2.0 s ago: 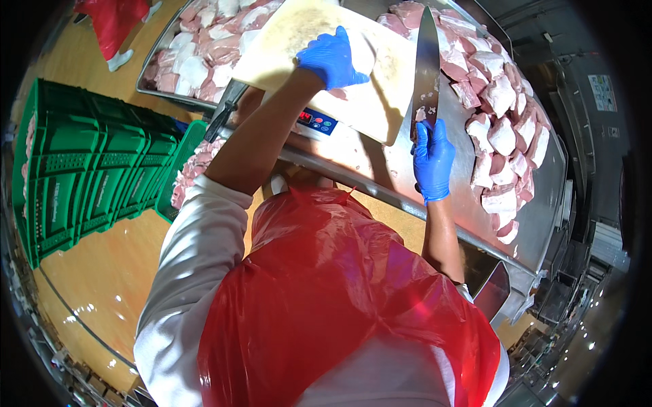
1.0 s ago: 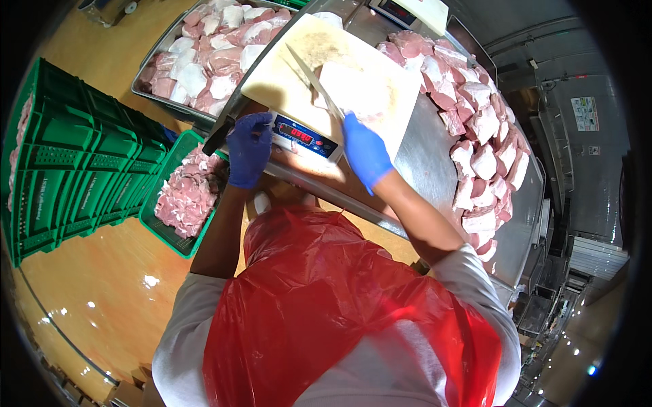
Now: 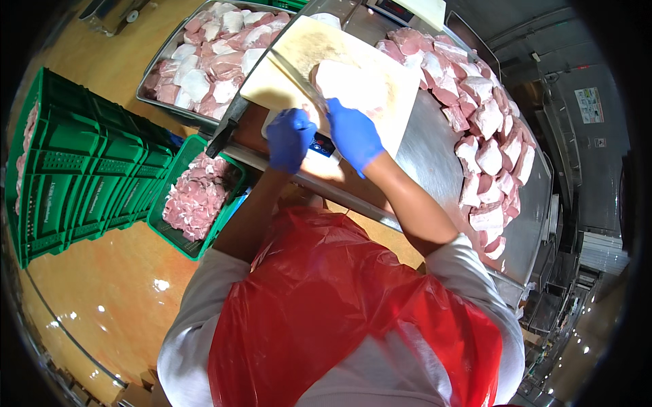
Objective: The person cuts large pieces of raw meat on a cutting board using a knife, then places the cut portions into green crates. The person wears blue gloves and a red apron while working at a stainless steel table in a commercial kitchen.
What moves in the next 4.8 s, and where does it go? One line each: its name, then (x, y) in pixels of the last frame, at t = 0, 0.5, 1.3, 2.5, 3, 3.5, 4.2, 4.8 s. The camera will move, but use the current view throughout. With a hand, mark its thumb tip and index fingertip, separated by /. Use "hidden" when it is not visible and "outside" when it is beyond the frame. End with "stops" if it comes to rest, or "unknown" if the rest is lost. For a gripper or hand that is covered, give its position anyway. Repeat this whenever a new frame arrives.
large knife with black handle: (310, 92) (438, 130) (393, 139) (390, 135) (323, 86) (399, 143) (374, 153) (320, 75)
thin meat trimming: hidden hidden hidden hidden (327, 116) (272, 144) hidden hidden
left hand: (301, 118)/(298, 119) (228, 108)/(224, 80) (306, 108)/(316, 89) (290, 143)/(286, 131) (334, 139)/(333, 133) (256, 143)/(254, 136) (245, 128)/(243, 120) (323, 110)/(316, 105)
right hand: (333, 119)/(336, 114) (430, 154)/(430, 157) (403, 175)/(407, 176) (414, 165)/(419, 160) (354, 121)/(355, 113) (420, 178)/(425, 175) (396, 184)/(398, 178) (341, 114)/(346, 107)

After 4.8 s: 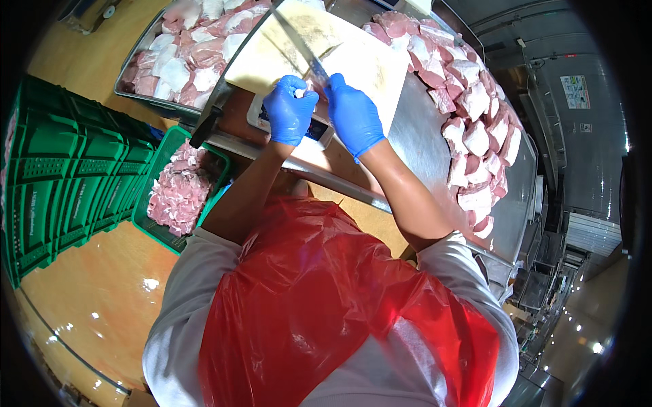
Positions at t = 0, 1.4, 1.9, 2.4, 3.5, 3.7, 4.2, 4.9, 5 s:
large knife with black handle: (309, 57) (338, 49) (364, 85) (432, 179) (436, 273) (442, 258) (448, 185) (422, 139) (430, 139)
fat-capped pork loin chunk: (341, 64) (287, 74) (139, 43) hidden hidden hidden hidden hidden hidden
long pork loin chunk: hidden hidden hidden hidden (494, 128) (482, 146) (357, 63) (331, 83) (332, 83)
left hand: (312, 92)/(304, 88) (258, 103)/(263, 85) (136, 56)/(154, 38) (379, 49)/(380, 41) (505, 139)/(494, 130) (487, 140)/(487, 144) (352, 70)/(354, 61) (325, 87)/(360, 95) (322, 82)/(351, 74)
right hand: (331, 96)/(336, 89) (337, 58)/(328, 60) (363, 113)/(354, 103) (426, 189)/(415, 189) (431, 272)/(426, 270) (438, 259)/(433, 258) (443, 192)/(440, 189) (415, 151)/(411, 152) (413, 154)/(411, 155)

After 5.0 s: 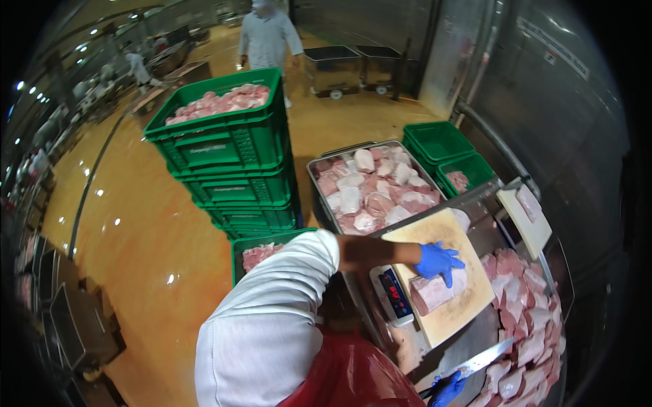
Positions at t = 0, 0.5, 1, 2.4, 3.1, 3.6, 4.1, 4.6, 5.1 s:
large knife with black handle: (473, 365) (495, 335) (423, 254) (467, 313) (442, 272) (409, 336) (410, 278) (413, 287) (418, 335)
long pork loin chunk: (438, 288) (432, 264) (437, 270) (437, 270) (442, 274) (432, 276) stops
thin meat trimming: hidden hidden hidden hidden hidden (402, 275) (401, 270) (398, 275) (323, 254)
left hand: (433, 282)/(453, 287) (421, 272)/(437, 258) (412, 270)/(404, 267) (346, 229)/(354, 213) (408, 283)/(416, 279) (395, 264)/(398, 259) (403, 271)/(395, 273) (391, 273)/(391, 271) (324, 255)/(324, 252)
right hand: (453, 370)/(451, 372) (480, 348)/(475, 347) (423, 285)/(428, 284) (450, 326)/(450, 326) (429, 292)/(431, 295) (407, 366)/(411, 365) (406, 305)/(411, 302) (406, 325)/(414, 319) (418, 365)/(422, 363)

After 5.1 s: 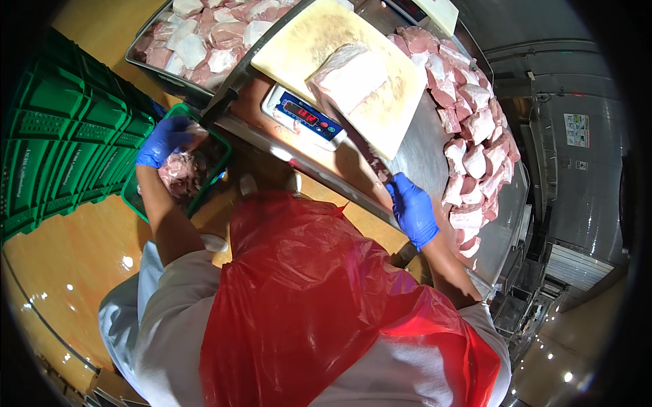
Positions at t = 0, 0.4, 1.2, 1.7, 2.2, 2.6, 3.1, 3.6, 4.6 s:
large knife with black handle: (367, 153) (320, 77) (340, 87) (408, 148) (437, 106) (391, 108) (409, 89) (445, 76) (433, 249)
long pork loin chunk: (348, 78) (348, 78) (348, 78) (348, 78) (348, 78) (348, 78) (343, 110) (248, 84) hidden
thin meat trimming: hidden hidden (330, 109) (257, 131) hidden hidden hidden hidden hidden
left hand: (195, 134)/(193, 131) (281, 120)/(275, 115) (339, 117)/(319, 113) (250, 128)/(243, 123) outside (366, 45)/(369, 37) (317, 122)/(315, 116) (282, 108)/(275, 83) (450, 188)/(458, 171)
right hand: (389, 188)/(392, 183) (348, 110)/(352, 103) (360, 122)/(366, 120) (432, 168)/(432, 162) (431, 111)/(421, 101) (386, 118)/(376, 114) (405, 97)/(396, 93) (433, 98)/(422, 95) (425, 254)/(421, 252)

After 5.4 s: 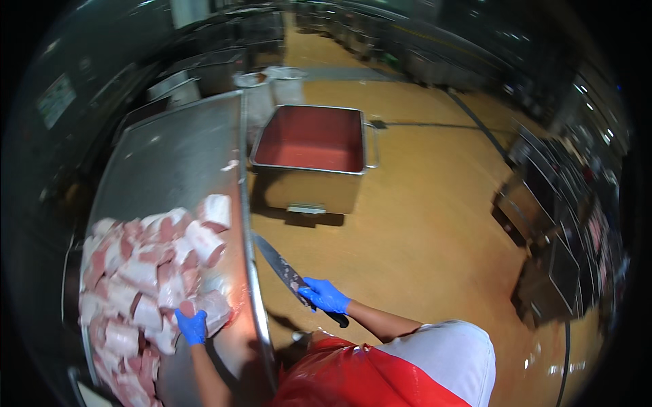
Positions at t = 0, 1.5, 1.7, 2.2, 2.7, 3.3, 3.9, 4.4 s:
large knife with black handle: (293, 280) outside outside outside outside outside outside outside
thick pork loin chunk: (207, 311) outside outside outside outside outside outside outside
left hand: (201, 313)/(183, 306) outside outside outside outside outside outside outside
right hand: (298, 289)/(300, 292) outside outside outside outside outside outside outside

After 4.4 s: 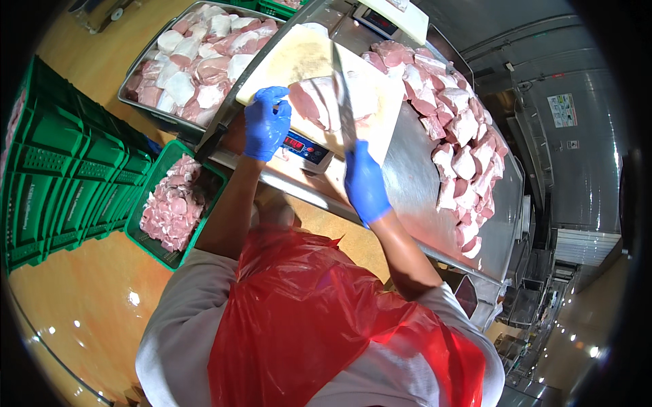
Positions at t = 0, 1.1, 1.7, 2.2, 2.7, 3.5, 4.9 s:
large knife with black handle: (346, 114) (330, 89) (362, 177) (375, 110) (410, 146) (308, 81) (398, 149)
thick pork loin chunk: (332, 101) (342, 102) (342, 102) (337, 102) (363, 96) stops
lean meat slice: hidden (303, 96) (213, 145) hidden hidden hidden hidden
left hand: (286, 104)/(284, 94) (304, 100)/(295, 96) (201, 148)/(204, 133) (309, 106)/(303, 101) (206, 143)/(205, 127) (309, 117)/(303, 113) (255, 158)/(251, 158)
right hand: (351, 159)/(354, 152) (331, 122)/(338, 113) (378, 219)/(383, 208) (367, 134)/(371, 133) (404, 151)/(401, 151) (321, 116)/(326, 108) (426, 163)/(421, 157)

